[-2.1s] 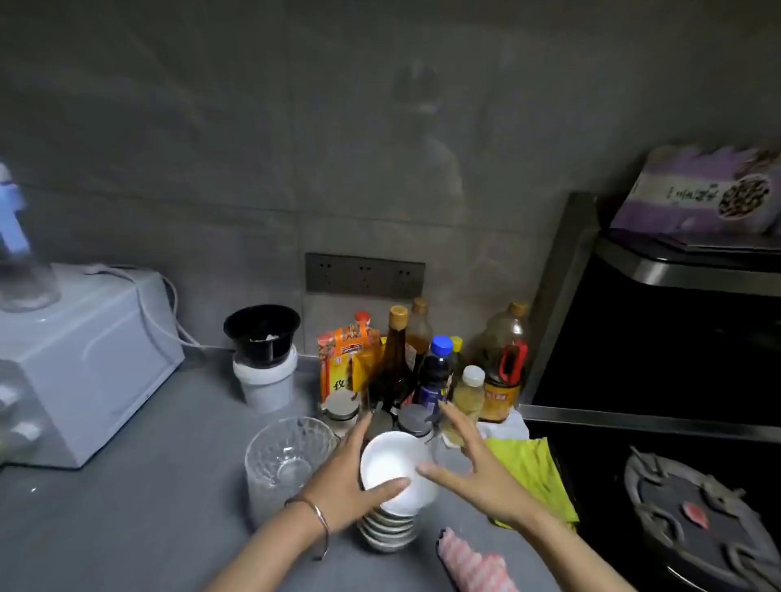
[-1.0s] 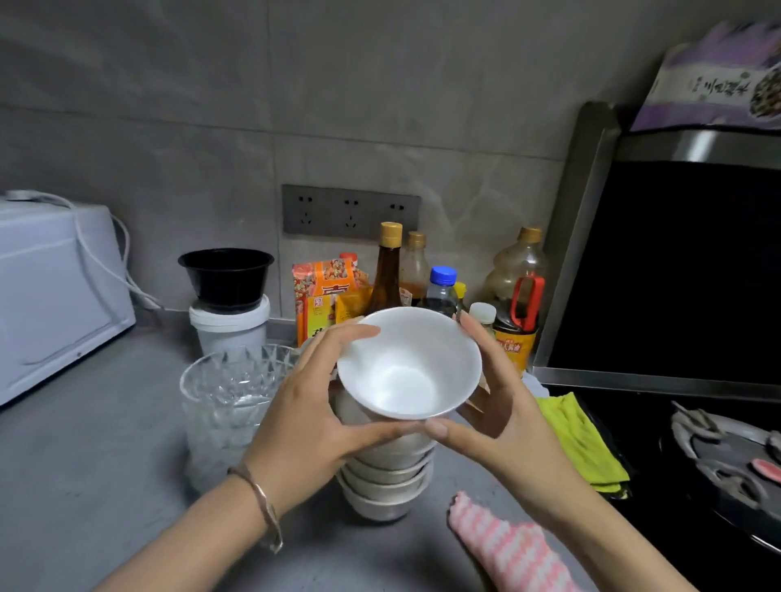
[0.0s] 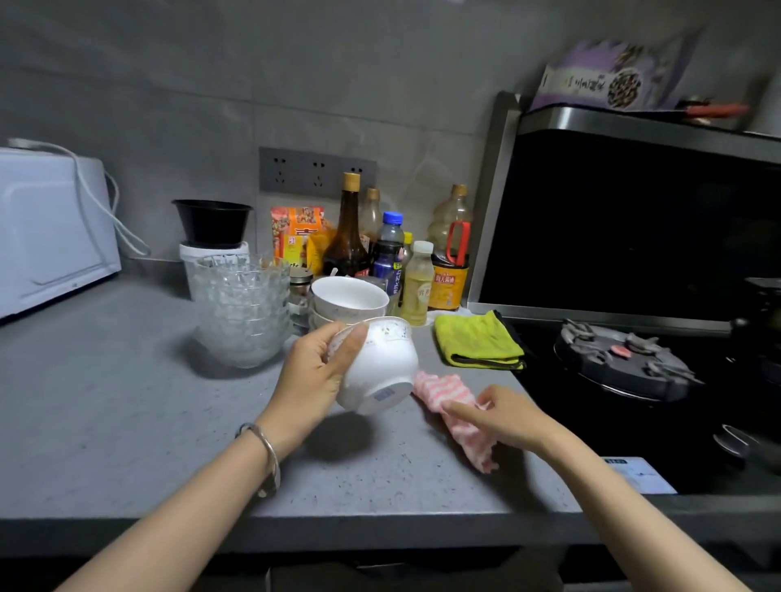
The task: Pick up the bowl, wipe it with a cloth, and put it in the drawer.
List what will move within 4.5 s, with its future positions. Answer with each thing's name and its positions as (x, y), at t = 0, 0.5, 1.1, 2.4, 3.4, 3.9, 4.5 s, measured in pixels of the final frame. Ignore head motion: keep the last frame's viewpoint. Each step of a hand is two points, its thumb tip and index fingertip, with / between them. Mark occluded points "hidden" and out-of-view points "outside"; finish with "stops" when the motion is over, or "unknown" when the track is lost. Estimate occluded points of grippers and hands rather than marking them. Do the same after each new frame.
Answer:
white ceramic bowl: (377, 364) (389, 365) (386, 372) (403, 413) (395, 411) (395, 411) (403, 406)
pink and white striped cloth: (456, 415) (459, 396) (464, 364) (485, 383) (438, 363) (439, 316) (457, 359)
left hand: (364, 327)/(378, 328) (361, 318)/(386, 329) (382, 342)/(365, 374) (439, 427)/(409, 394) (463, 307)/(464, 295) (428, 263)/(459, 273) (436, 421)/(424, 361)
right hand: (443, 406)/(476, 422) (459, 355)/(467, 371) (458, 318)/(458, 319) (477, 342)/(467, 336) (516, 288)/(469, 326) (483, 315)/(478, 302) (469, 351)/(457, 341)

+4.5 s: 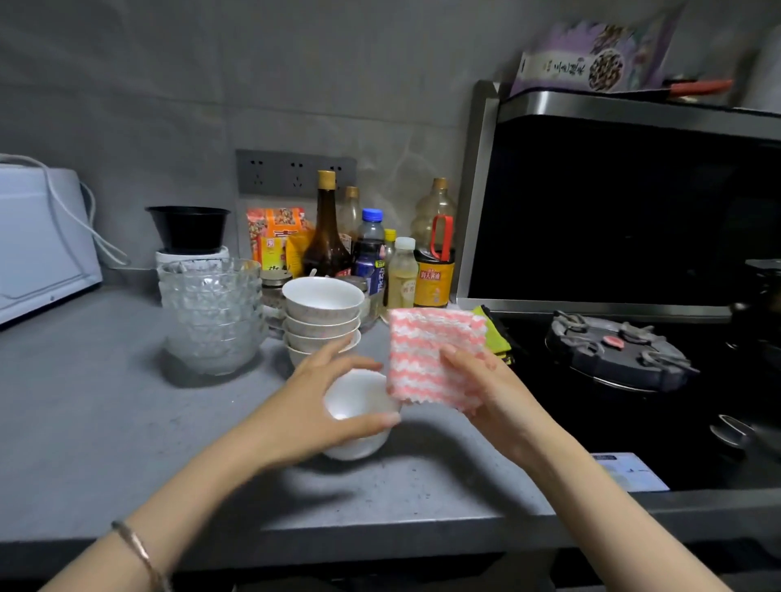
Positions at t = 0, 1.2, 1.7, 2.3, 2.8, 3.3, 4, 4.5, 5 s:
white ceramic bowl: (358, 411) (316, 355) (312, 342) (340, 349) (321, 306) (312, 335) (329, 342) (314, 345) (325, 341)
pink and white striped cloth: (434, 358) (368, 337) (353, 330) (407, 338) (313, 331) (365, 323) (372, 325) (344, 345) (404, 341)
left hand: (396, 426)/(390, 361) (294, 280)/(326, 324) (272, 272)/(316, 311) (290, 287)/(327, 330) (282, 269)/(318, 325) (266, 267)/(321, 305) (307, 271)/(339, 302) (302, 277)/(326, 324) (274, 277)/(326, 303)
right hand: (438, 349)/(426, 339) (347, 315)/(339, 296) (362, 311)/(337, 269) (398, 283)/(368, 319) (309, 351)/(290, 298) (363, 280)/(333, 247) (374, 291)/(345, 267) (342, 317)/(333, 264) (387, 289)/(352, 314)

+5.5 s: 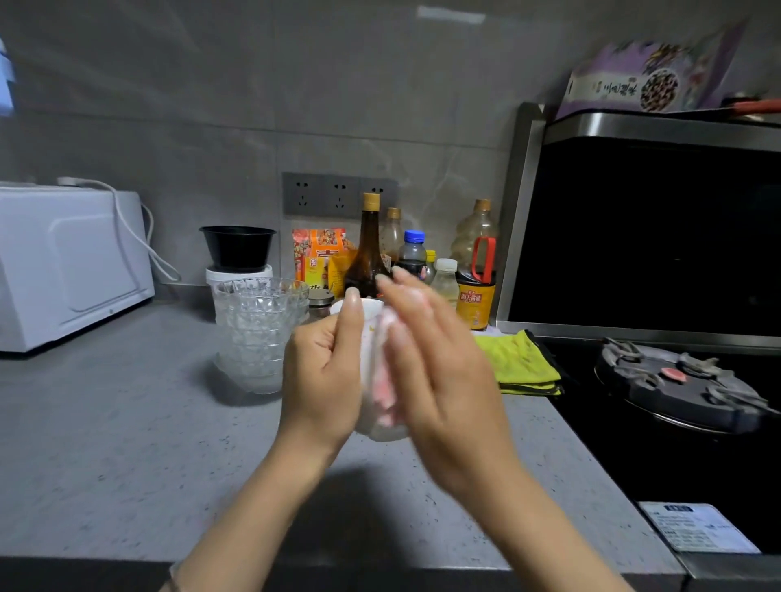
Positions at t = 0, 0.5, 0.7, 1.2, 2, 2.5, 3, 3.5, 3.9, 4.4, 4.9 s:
white ceramic bowl: (370, 376) (383, 376) (398, 378) (369, 371) (403, 365) (376, 355) (405, 340) (396, 364) (380, 354) (393, 350) (412, 336)
pink and white striped cloth: (388, 370) (459, 372) (470, 374) (380, 380) (466, 359) (420, 341) (479, 346) (487, 330) (420, 386) (389, 426) (399, 396)
left hand: (359, 289)/(386, 353) (321, 298)/(366, 338) (338, 302)/(386, 331) (370, 297)/(398, 337) (362, 279)/(402, 312) (332, 289)/(373, 309) (328, 296)/(389, 309) (377, 349)/(390, 340) (351, 330)/(384, 339) (361, 321)/(373, 306) (381, 323)/(379, 289)
right hand: (389, 325)/(369, 285) (435, 316)/(402, 341) (447, 303)/(406, 343) (389, 333)/(369, 291) (447, 277)/(425, 327) (428, 310)/(411, 260) (479, 286)/(439, 310) (488, 259)/(470, 262) (393, 410)/(389, 367) (386, 459)/(369, 411) (396, 403)/(395, 404)

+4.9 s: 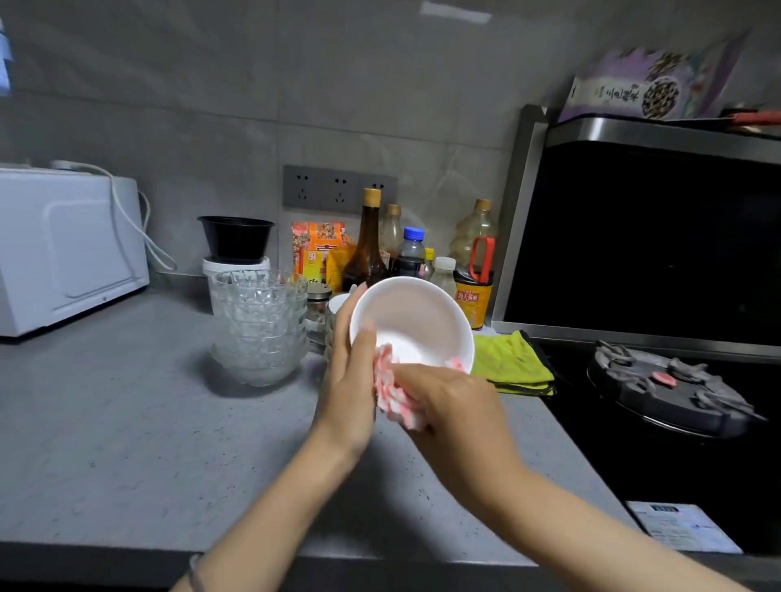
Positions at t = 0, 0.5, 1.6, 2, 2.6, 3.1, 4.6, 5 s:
white ceramic bowl: (411, 332) (393, 364) (416, 347) (388, 373) (383, 382) (396, 352) (390, 384) (389, 369)
pink and white striped cloth: (397, 391) (423, 408) (386, 397) (423, 406) (423, 395) (398, 414) (389, 368) (393, 362)
left hand: (381, 318)/(380, 284) (377, 330)/(395, 292) (374, 336)/(393, 317) (371, 326)/(395, 319) (368, 337)/(391, 332) (361, 330)/(382, 328) (369, 345)/(399, 348) (365, 333)/(393, 339)
right hand: (394, 397)/(393, 398) (422, 402)/(412, 403) (374, 443)/(373, 373) (443, 401)/(426, 399) (407, 427)/(396, 413) (386, 462)/(382, 405) (385, 407)/(385, 410) (369, 388)/(388, 396)

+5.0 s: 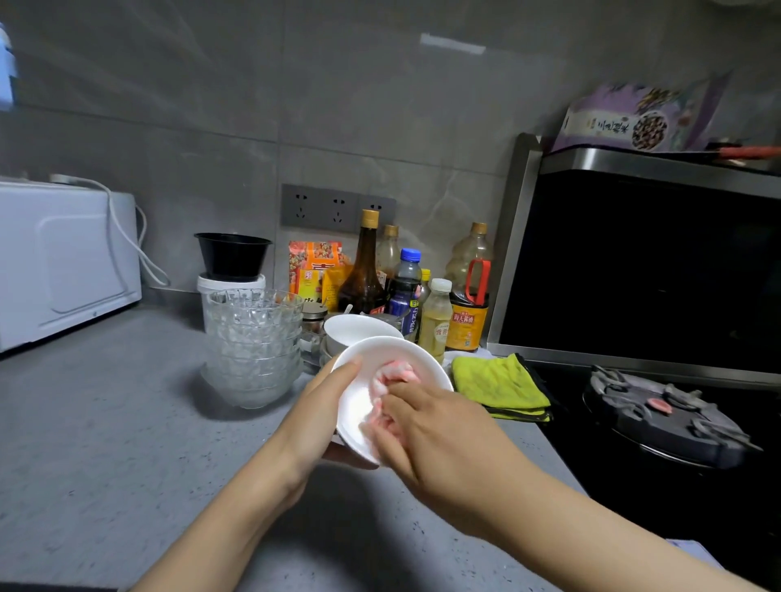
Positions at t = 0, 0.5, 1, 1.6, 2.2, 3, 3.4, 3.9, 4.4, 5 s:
white ceramic bowl: (386, 395) (375, 431) (396, 426) (353, 389) (364, 408) (436, 412) (589, 492) (746, 512) (665, 531) (699, 558)
pink and white striped cloth: (390, 391) (419, 418) (475, 357) (401, 409) (408, 394) (476, 491) (458, 480) stops
left hand: (362, 358)/(390, 365) (372, 362)/(408, 393) (383, 372)/(421, 371) (329, 328)/(374, 344) (337, 342)/(370, 358) (408, 348)/(436, 361) (589, 423)/(603, 444) (618, 391)/(693, 513) (631, 483)/(648, 485) (668, 512)/(680, 516)
right hand: (365, 417)/(383, 424) (383, 461)/(393, 451) (435, 419)/(422, 353) (395, 428)/(384, 367) (400, 409)/(387, 358) (451, 521)/(455, 466) (636, 495)/(592, 469) outside outside outside

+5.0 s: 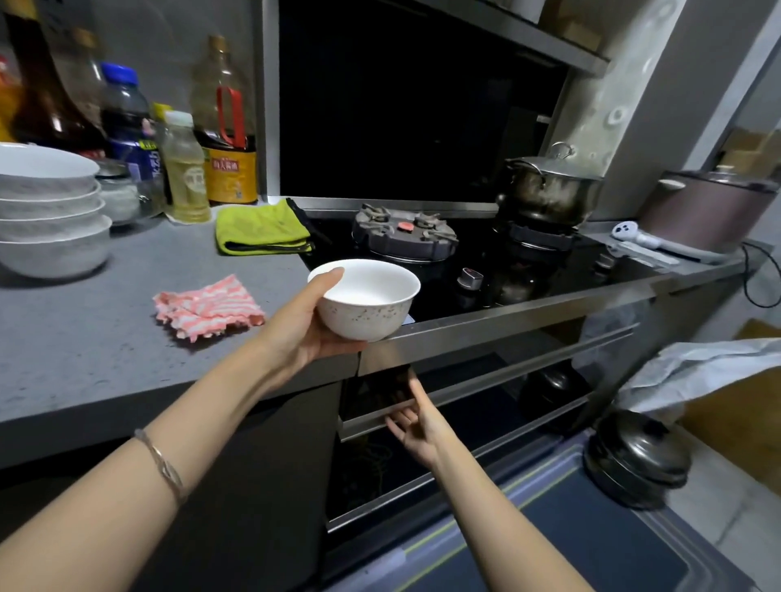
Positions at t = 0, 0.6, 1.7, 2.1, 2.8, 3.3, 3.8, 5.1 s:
white ceramic bowl: (365, 299) (376, 311) (449, 436) (441, 437) (443, 445) (413, 458) (414, 457) (394, 460)
pink and white striped cloth: (207, 309) (207, 309) (207, 309) (207, 309) hidden hidden hidden (241, 315)
dish rack drawer with steel handle: (506, 381) (544, 412) (592, 476) (577, 468) stops
left hand: (343, 272)/(356, 275) (351, 281)/(366, 283) (437, 410)/(444, 411) (428, 403)/(433, 412) (450, 495)/(407, 426) (445, 492)/(401, 425) (441, 483)/(405, 467) (195, 306)/(214, 311)
right hand: (404, 377)/(397, 386) (426, 414)/(454, 435) (484, 491)/(508, 545) (490, 435)/(480, 413) (452, 426)/(451, 428) (414, 434)/(419, 438) (414, 433)/(418, 439) (284, 302)/(290, 303)

